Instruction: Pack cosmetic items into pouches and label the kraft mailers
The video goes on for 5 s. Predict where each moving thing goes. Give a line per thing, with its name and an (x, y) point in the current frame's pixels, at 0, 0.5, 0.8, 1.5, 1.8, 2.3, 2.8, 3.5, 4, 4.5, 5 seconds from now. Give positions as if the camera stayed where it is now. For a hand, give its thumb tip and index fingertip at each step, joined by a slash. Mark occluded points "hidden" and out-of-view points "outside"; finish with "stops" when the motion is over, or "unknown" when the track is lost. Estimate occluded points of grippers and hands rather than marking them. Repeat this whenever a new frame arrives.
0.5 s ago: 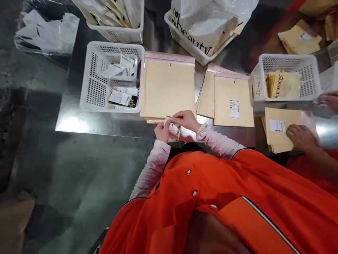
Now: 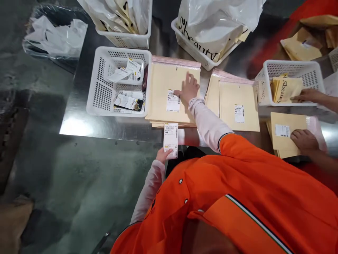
strip of shipping labels on backing paper: (171, 140) (165, 130) (178, 123) (178, 130) (173, 141) (168, 134) (188, 129) (173, 128) (167, 146) (174, 137) (182, 135)
kraft mailer: (174, 92) (210, 85) (255, 122) stops
kraft mailer: hidden (176, 90) (176, 90) (176, 90) (176, 90) (205, 80) (226, 95) (226, 95) (226, 95) hidden hidden
kraft mailer: hidden hidden hidden hidden hidden (175, 91) (175, 91) (175, 91) (177, 92) (232, 92) (240, 100)
left hand: (174, 149)/(170, 147) (170, 140)/(167, 140) (182, 136)/(178, 136) (180, 130)/(175, 129) (176, 148)/(173, 147) (172, 140)/(168, 139) (190, 137)/(185, 131) (178, 134)/(175, 133) (172, 150)/(168, 150) (178, 142)/(174, 141) (189, 140)/(182, 138)
right hand: (178, 93)/(187, 78) (228, 88)/(235, 83) (206, 117)/(207, 107) (175, 113)/(177, 113) (177, 90)/(185, 80) (224, 90)/(229, 83) (185, 127)/(184, 125) (172, 102)/(175, 101) (188, 99)/(199, 95) (242, 101)/(253, 100) (213, 116)/(217, 109)

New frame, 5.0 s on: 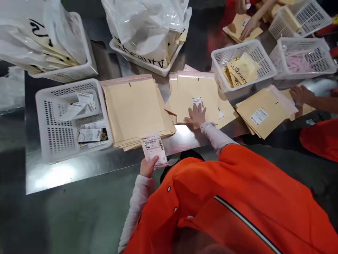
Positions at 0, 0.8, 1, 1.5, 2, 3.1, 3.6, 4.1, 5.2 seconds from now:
strip of shipping labels on backing paper: (154, 150) (147, 149) (145, 143) (146, 162) (148, 151) (148, 149) (145, 144) hidden (151, 147)
kraft mailer: (196, 97) (188, 104) (188, 104) (188, 104) hidden hidden hidden hidden hidden
kraft mailer: (135, 111) (135, 111) (135, 111) (137, 109) (189, 99) stops
kraft mailer: hidden hidden hidden hidden (132, 111) (132, 111) (132, 111) (135, 110) (195, 109)
left hand: (160, 154)/(157, 152) (150, 146)/(149, 144) (149, 151)/(149, 148) (148, 166)/(149, 164) (144, 148)/(149, 145) (141, 140)/(142, 147) (148, 145)/(148, 143) unknown
right hand: (182, 119)/(185, 110) (140, 134)/(142, 134) (134, 112)/(135, 110) (153, 104)/(158, 97) (160, 121)/(164, 112) (141, 141)/(144, 136) (134, 124)/(138, 121) (151, 106)/(159, 97) (146, 137)/(146, 137)

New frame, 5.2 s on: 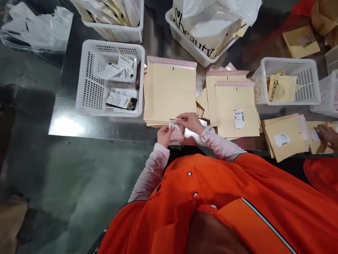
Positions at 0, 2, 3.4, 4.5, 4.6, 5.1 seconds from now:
strip of shipping labels on backing paper: (176, 132) (185, 126) (166, 145) (186, 125) (184, 127) (177, 135)
left hand: (176, 125)/(172, 129) (180, 145)/(176, 141) (169, 153)/(166, 153) (183, 134)/(178, 131) (185, 134)/(179, 128) (177, 132)/(174, 128)

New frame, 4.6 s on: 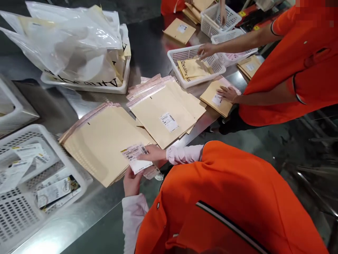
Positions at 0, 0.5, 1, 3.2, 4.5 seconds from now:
strip of shipping labels on backing paper: (139, 160) (139, 171) (146, 167) (145, 165) (137, 178)
kraft mailer: hidden hidden hidden (106, 142) (166, 115)
left hand: (143, 167)/(138, 164) (137, 170)/(134, 167) (135, 169)/(136, 171) (134, 162)/(139, 166) (132, 179)/(133, 176)
right hand: (136, 162)/(136, 159) (134, 170)/(135, 167) (132, 169)/(133, 167) (132, 161)/(133, 160) (174, 107)/(180, 96)

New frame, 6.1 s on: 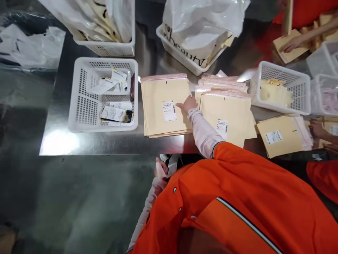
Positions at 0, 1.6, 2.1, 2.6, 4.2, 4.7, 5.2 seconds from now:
strip of shipping labels on backing paper: hidden outside outside (37, 244) hidden hidden hidden
loose white shipping label: hidden hidden hidden hidden (111, 100) (108, 85) (108, 85)
right hand: (176, 104)/(188, 96) (62, 253)/(68, 238) (117, 221)/(115, 211) (28, 221)/(40, 209) (126, 93)/(126, 98) (118, 88)/(126, 86) (158, 121)/(170, 116)

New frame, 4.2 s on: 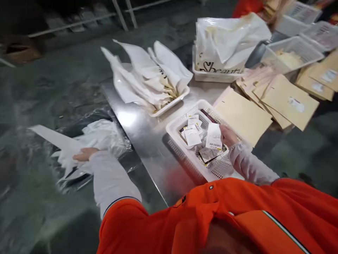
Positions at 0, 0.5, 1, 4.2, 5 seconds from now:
stack of labeled kraft mailers: (277, 97) (277, 97) (277, 97) (298, 58) hidden
loose white shipping label: (213, 136) (194, 128) (194, 128) hidden hidden
right hand: (216, 124)/(216, 128) (201, 125)/(204, 120) (255, 127)/(259, 117) (317, 61)/(300, 58) (234, 57)/(233, 59)

